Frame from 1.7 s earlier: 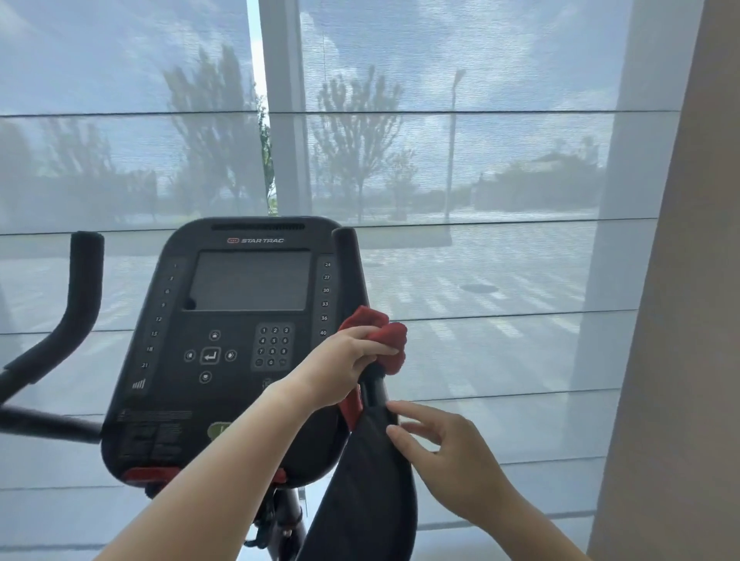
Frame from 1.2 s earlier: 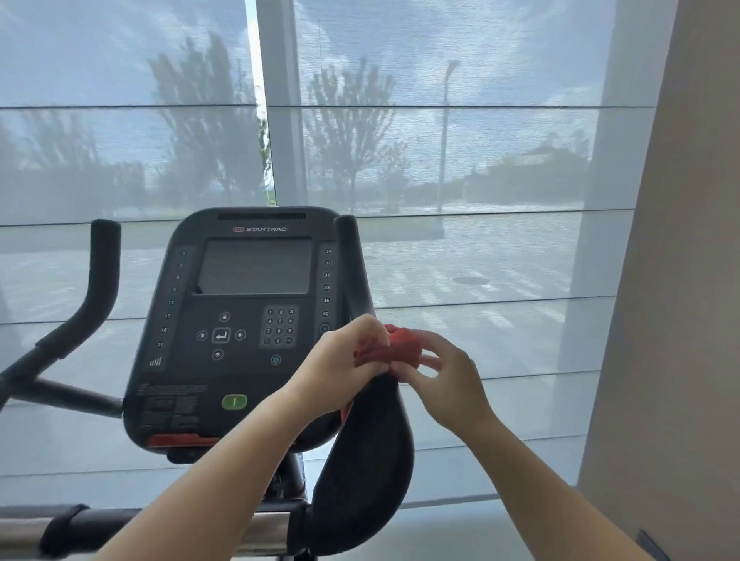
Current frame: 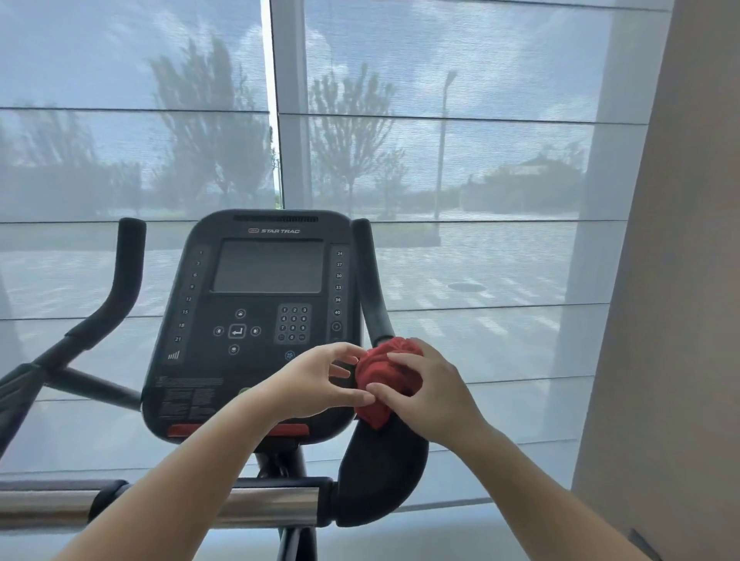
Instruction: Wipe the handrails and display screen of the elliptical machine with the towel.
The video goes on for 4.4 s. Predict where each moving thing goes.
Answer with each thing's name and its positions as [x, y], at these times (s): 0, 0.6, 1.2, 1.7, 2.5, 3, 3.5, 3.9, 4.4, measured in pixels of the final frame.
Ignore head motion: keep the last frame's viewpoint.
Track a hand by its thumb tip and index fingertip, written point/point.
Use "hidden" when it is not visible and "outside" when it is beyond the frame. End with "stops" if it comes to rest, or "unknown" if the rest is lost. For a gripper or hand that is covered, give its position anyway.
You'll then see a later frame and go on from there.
red towel: [387, 372] [399, 312] [375, 250] [376, 262] [386, 316] [387, 327] [338, 277] [367, 263] [381, 346]
left hand: [377, 398]/[376, 358] [375, 307]/[375, 288] [356, 251]/[359, 211] [346, 257]/[356, 215] [374, 318]/[390, 296] [386, 341]/[399, 314] [331, 267]/[330, 250] [368, 275]/[370, 249] [378, 351]/[388, 329]
right hand: [367, 387]/[378, 357] [408, 301]/[414, 300] [370, 250]/[369, 235] [368, 263]/[368, 255] [389, 330]/[394, 287] [400, 335]/[405, 302] [393, 354]/[396, 334] [389, 372]/[389, 349] [396, 397]/[397, 369]

